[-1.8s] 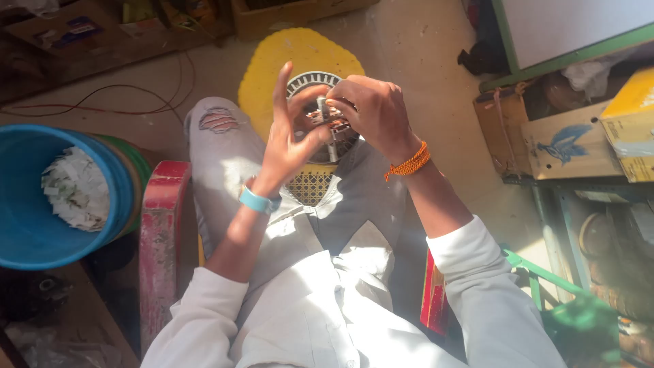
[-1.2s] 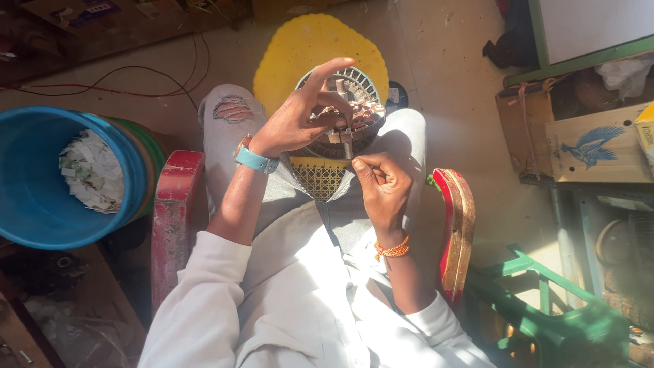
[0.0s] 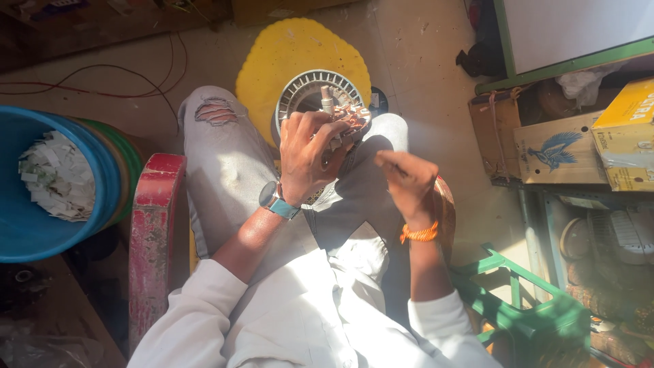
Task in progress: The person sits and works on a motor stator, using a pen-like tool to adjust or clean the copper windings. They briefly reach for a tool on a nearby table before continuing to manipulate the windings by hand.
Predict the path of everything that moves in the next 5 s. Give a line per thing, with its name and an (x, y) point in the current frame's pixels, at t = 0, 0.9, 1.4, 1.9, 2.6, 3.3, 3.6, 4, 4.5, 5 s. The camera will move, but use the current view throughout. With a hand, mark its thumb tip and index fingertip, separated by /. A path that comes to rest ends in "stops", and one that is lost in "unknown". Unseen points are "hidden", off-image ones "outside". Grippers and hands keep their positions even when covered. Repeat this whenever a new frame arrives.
left hand: (345, 145)/(344, 125) (323, 130)/(319, 57) (329, 134)/(331, 53) (337, 143)/(351, 105) (347, 142)/(348, 115) (346, 144)/(341, 126) (344, 153)/(321, 102) (336, 130)/(334, 61) (322, 132)/(332, 67) (352, 144)/(350, 118)
right hand: (384, 160)/(381, 154) (335, 115)/(347, 116) (340, 132)/(341, 128) (350, 169)/(340, 167) (369, 174)/(367, 171) (348, 107)/(353, 101) (329, 98)/(338, 94) (334, 130)/(346, 128) (353, 172)/(351, 165) (368, 166)/(365, 166)

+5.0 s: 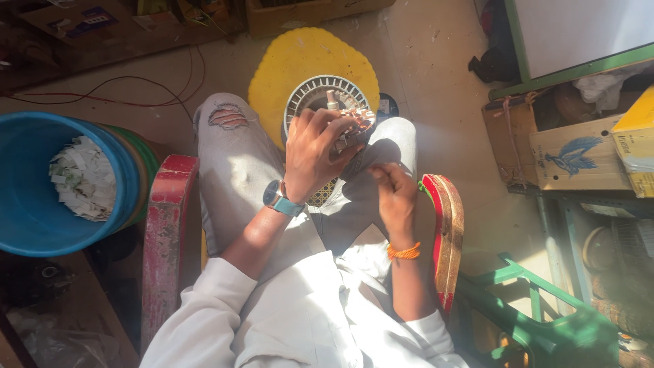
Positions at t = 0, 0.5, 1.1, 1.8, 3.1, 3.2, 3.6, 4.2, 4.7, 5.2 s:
left hand: (359, 147)/(356, 120) (356, 141)/(350, 123) (344, 140)/(340, 65) (357, 152)/(357, 107) (339, 139)/(354, 95) (337, 141)/(355, 100) (338, 138)/(352, 104) (353, 145)/(352, 126) (346, 134)/(312, 67) (331, 139)/(340, 73)
right hand: (375, 169)/(373, 169) (367, 116)/(370, 111) (345, 128)/(352, 125) (354, 169)/(356, 172) (349, 134)/(354, 130) (356, 148)/(359, 141) (353, 168)/(350, 167) (374, 132)/(375, 128) (344, 120)/(359, 111) (346, 158)/(354, 163)

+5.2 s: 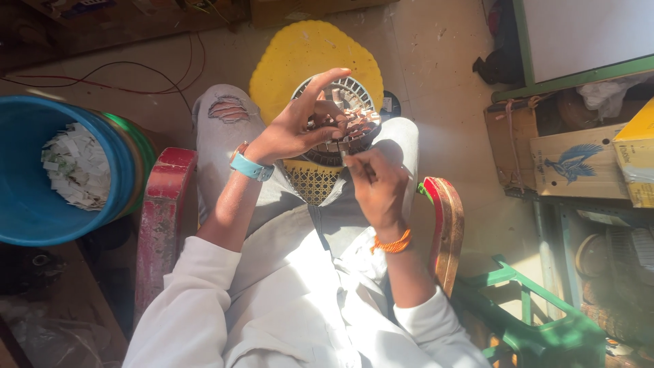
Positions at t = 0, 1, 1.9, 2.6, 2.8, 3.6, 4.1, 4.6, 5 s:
left hand: (333, 137)/(346, 71) (352, 144)/(355, 124) (339, 135)/(350, 75) (355, 147)/(356, 127) (359, 145)/(358, 124) (341, 135)/(343, 100) (356, 153)/(357, 124) (349, 142)/(350, 128) (353, 155)/(320, 87)
right hand: (348, 157)/(355, 163) (373, 124)/(379, 120) (352, 165)/(354, 168) (394, 143)/(388, 147) (380, 119)/(379, 118) (355, 150)/(362, 151) (356, 176)/(353, 178) (376, 123)/(381, 121) (353, 117)/(365, 112)

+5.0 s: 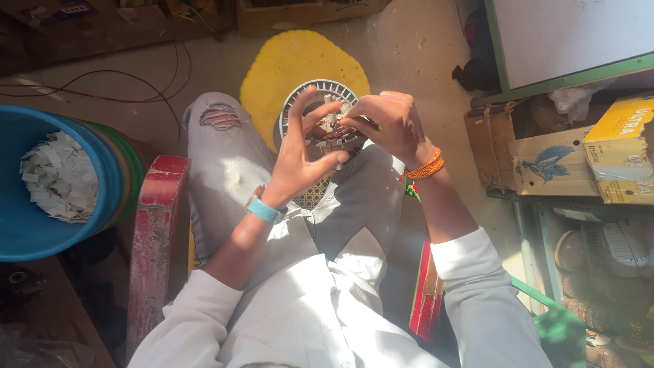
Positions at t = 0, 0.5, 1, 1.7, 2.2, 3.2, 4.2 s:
left hand: (346, 159)/(312, 93) (340, 159)/(343, 88) (343, 170)/(361, 121) (335, 152)/(340, 133) (344, 148)/(325, 110) (354, 152)/(354, 129) (338, 132)/(335, 68)
right hand: (345, 122)/(356, 117) (346, 146)/(350, 145) (347, 179)/(343, 179) (382, 135)/(385, 137) (335, 112)/(344, 106) (368, 167)/(373, 166) (338, 121)/(347, 120)

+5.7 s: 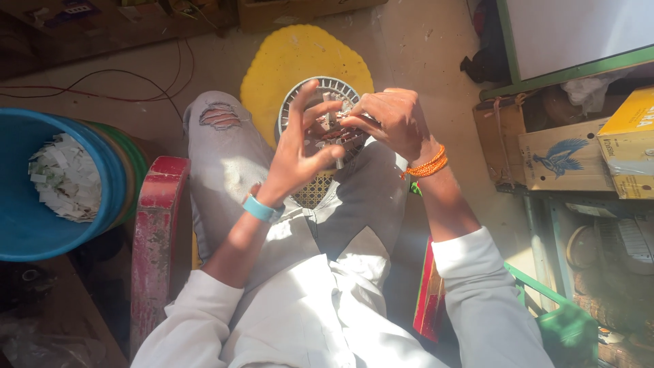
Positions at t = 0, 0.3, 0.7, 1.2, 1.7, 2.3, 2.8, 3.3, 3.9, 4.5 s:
left hand: (342, 152)/(312, 84) (338, 138)/(329, 64) (326, 139)/(342, 92) (348, 162)/(346, 126) (343, 150)/(342, 132) (334, 134)/(317, 94) (329, 138)/(334, 83) (346, 160)/(345, 107) (350, 146)/(348, 131) (337, 124)/(321, 78)
right hand: (343, 123)/(356, 117) (338, 122)/(360, 120) (350, 161)/(355, 160) (352, 178)/(347, 175) (369, 128)/(373, 125) (331, 118)/(347, 116) (343, 166)/(352, 168) (354, 175)/(357, 179) (372, 122)/(379, 125) (337, 108)/(348, 108)

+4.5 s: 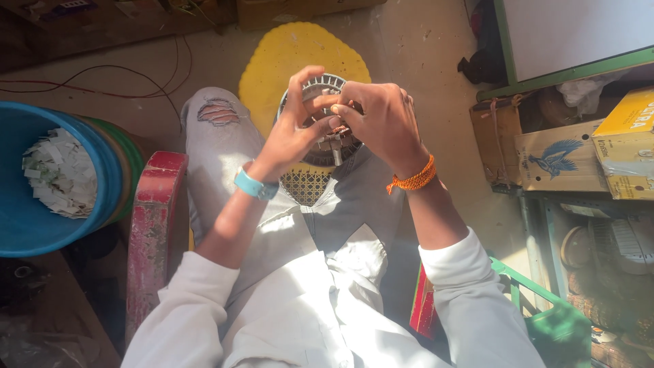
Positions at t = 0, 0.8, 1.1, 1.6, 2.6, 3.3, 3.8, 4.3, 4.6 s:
left hand: (336, 121)/(320, 74) (349, 158)/(353, 109) (347, 145)/(345, 127) (350, 148)/(346, 124) (332, 134)/(354, 87) (345, 146)/(346, 125) (351, 156)/(340, 120) (335, 133)/(337, 70) (334, 137)/(337, 84)
right hand: (336, 105)/(347, 105) (353, 170)/(349, 162) (374, 148)/(374, 146) (350, 121)/(360, 117) (344, 168)/(342, 167) (381, 145)/(382, 145) (342, 105)/(349, 102) (344, 144)/(351, 142) (342, 166)/(340, 161)

